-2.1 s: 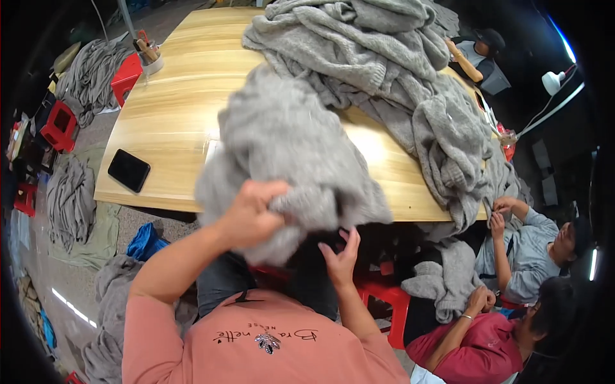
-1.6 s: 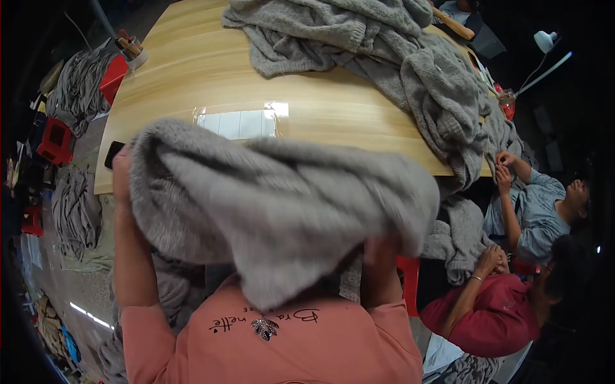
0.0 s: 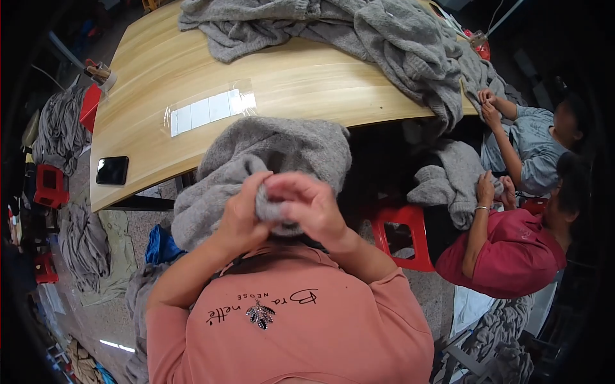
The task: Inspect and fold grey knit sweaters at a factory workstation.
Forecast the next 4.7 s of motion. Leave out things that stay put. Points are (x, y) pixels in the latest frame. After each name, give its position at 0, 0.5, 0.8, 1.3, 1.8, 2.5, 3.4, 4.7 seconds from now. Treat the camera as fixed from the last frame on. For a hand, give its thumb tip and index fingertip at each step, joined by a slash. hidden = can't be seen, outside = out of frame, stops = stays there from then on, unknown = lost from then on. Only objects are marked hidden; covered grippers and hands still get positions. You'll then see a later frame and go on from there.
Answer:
grey knit sweater: (264, 168) (217, 219) (263, 213) (255, 215) (224, 216) (225, 213) (228, 203) (302, 198)
left hand: (277, 216)/(266, 172) (108, 229)/(107, 207) (180, 181)/(180, 176) (218, 236)/(219, 219) (242, 236)/(233, 215) (206, 239)/(200, 226) (252, 211)/(243, 191) (238, 145)/(241, 154)
right hand: (286, 210)/(275, 187) (331, 224)/(324, 215) (330, 204)/(328, 184) (270, 205)/(260, 182) (243, 224)/(236, 217) (273, 190)/(268, 186) (285, 190)/(279, 186) (342, 188)/(343, 182)

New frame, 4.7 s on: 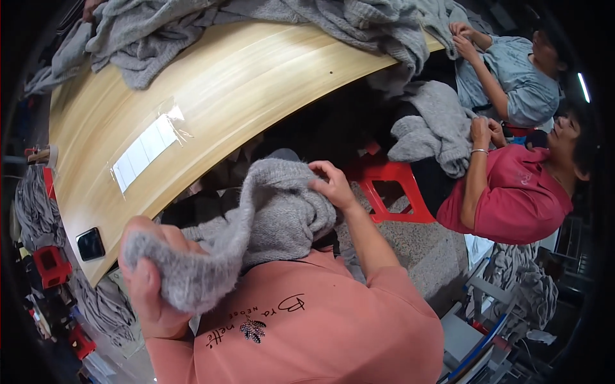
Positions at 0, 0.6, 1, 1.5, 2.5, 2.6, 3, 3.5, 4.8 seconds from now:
grey knit sweater: (264, 221) (273, 211) (293, 210) (262, 202) (266, 204) (266, 201) (256, 208) (241, 220) (233, 225)
left hand: (149, 251)/(165, 239) (201, 221)/(201, 209) (303, 258)/(279, 233) (170, 169)/(171, 161) (219, 217)/(225, 214) (219, 219)/(225, 216) (217, 226)/(228, 215) (229, 211)/(234, 199) (241, 208)/(240, 205)
right hand: (311, 175)/(311, 166) (309, 180)/(305, 180) (314, 171)/(311, 167) (290, 240)/(284, 235) (237, 230)/(239, 225) (237, 226)/(237, 220) (241, 219)/(242, 211) (249, 202)/(252, 201) (252, 201)/(248, 198)

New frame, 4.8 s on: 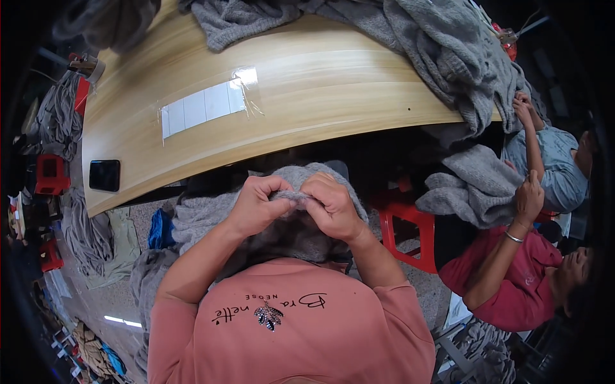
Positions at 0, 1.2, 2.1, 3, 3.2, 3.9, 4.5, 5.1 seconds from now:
grey knit sweater: (279, 216) (297, 215) (302, 221) (296, 223) (293, 218) (284, 213) (284, 219) (301, 212)
left hand: (293, 203)/(293, 200) (289, 172)/(288, 174) (301, 202)/(306, 196) (286, 198)/(297, 195) (296, 195)/(308, 192) (293, 193)/(291, 192) (298, 199)/(297, 197) (290, 186)/(291, 187)
right hand: (306, 200)/(305, 196) (369, 201)/(372, 189) (320, 209)/(317, 203) (315, 202)/(311, 194) (320, 196)/(316, 187) (347, 187)/(343, 171) (309, 199)/(310, 195) (349, 200)/(350, 186)

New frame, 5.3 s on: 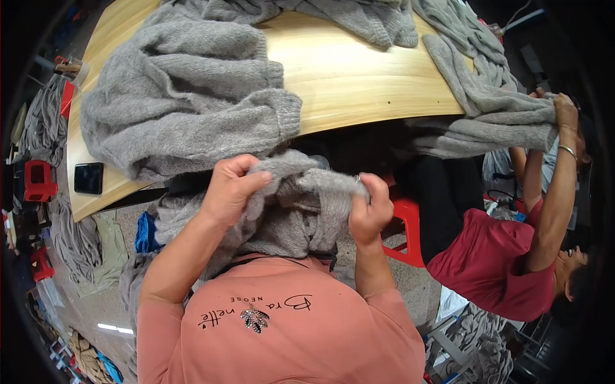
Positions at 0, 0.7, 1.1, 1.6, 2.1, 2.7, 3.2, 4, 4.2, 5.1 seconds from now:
grey knit sweater: (279, 206) (269, 206) (265, 204) (262, 208) (263, 210) (271, 208) (270, 210) (265, 211) (259, 210) (257, 208)
left hand: (269, 175)/(269, 174) (284, 190)/(283, 192) (279, 191)/(278, 194) (283, 211)/(281, 207) (284, 209)/(283, 208) (270, 178)/(269, 180) (267, 181)/(268, 179) (275, 184)/(277, 181) (282, 197)/(286, 192) (277, 197)/(279, 190)
right hand: (355, 191)/(352, 179) (298, 202)/(296, 195) (298, 207)/(294, 203) (289, 198)/(289, 193) (290, 194)/(292, 192) (316, 208)/(305, 193) (336, 194)/(328, 179) (323, 200)/(316, 194) (296, 216)/(288, 209) (295, 196)/(288, 189)

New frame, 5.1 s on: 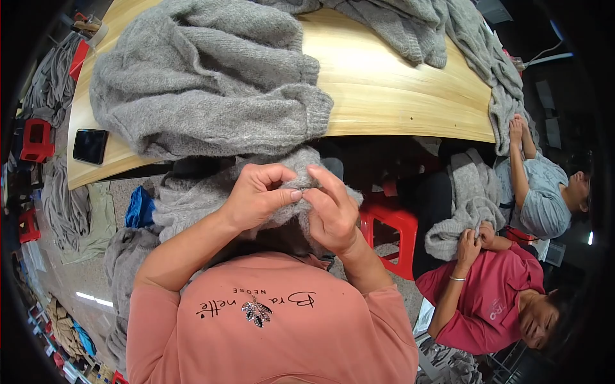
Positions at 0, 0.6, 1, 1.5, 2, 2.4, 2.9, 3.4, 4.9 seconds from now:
grey knit sweater: (274, 204) (268, 197) (270, 201) (272, 196) (278, 200) (280, 204) (277, 189) (257, 202) (252, 197)
left hand: (296, 195)/(299, 189) (288, 196)/(292, 193) (280, 192)/(281, 186) (278, 205)/(279, 203) (278, 179)/(275, 178) (292, 184)/(293, 179) (291, 201)/(289, 199) (275, 200)/(276, 196) (275, 194)/(265, 185)
right hand: (314, 196)/(311, 189) (310, 200)/(306, 189) (354, 179)/(350, 167) (285, 201)/(285, 198) (338, 202)/(340, 183) (310, 242)/(304, 239) (305, 212)/(302, 204) (290, 202)/(286, 198) (266, 232)/(256, 226)

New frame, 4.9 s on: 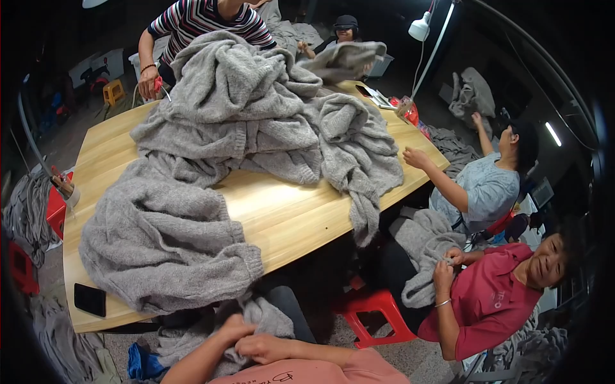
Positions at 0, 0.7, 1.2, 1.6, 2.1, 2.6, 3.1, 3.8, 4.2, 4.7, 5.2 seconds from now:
grey knit sweater: (235, 334) outside hidden hidden hidden hidden hidden hidden hidden hidden hidden
grey knit sweater: (165, 245) (165, 245) (165, 245) (165, 245) (165, 245) (165, 245) (165, 245) (164, 246) (183, 279) (238, 309) (205, 371)
right hand: (255, 355)/(246, 352) (259, 334)/(254, 326) (257, 328)/(252, 323) (261, 328)/(257, 322) (273, 350)/(271, 344) (268, 349)/(266, 345) (271, 351)/(269, 347) (249, 301)/(242, 293) (260, 330)/(260, 297) (333, 287)/(320, 275) (256, 335)/(239, 321)

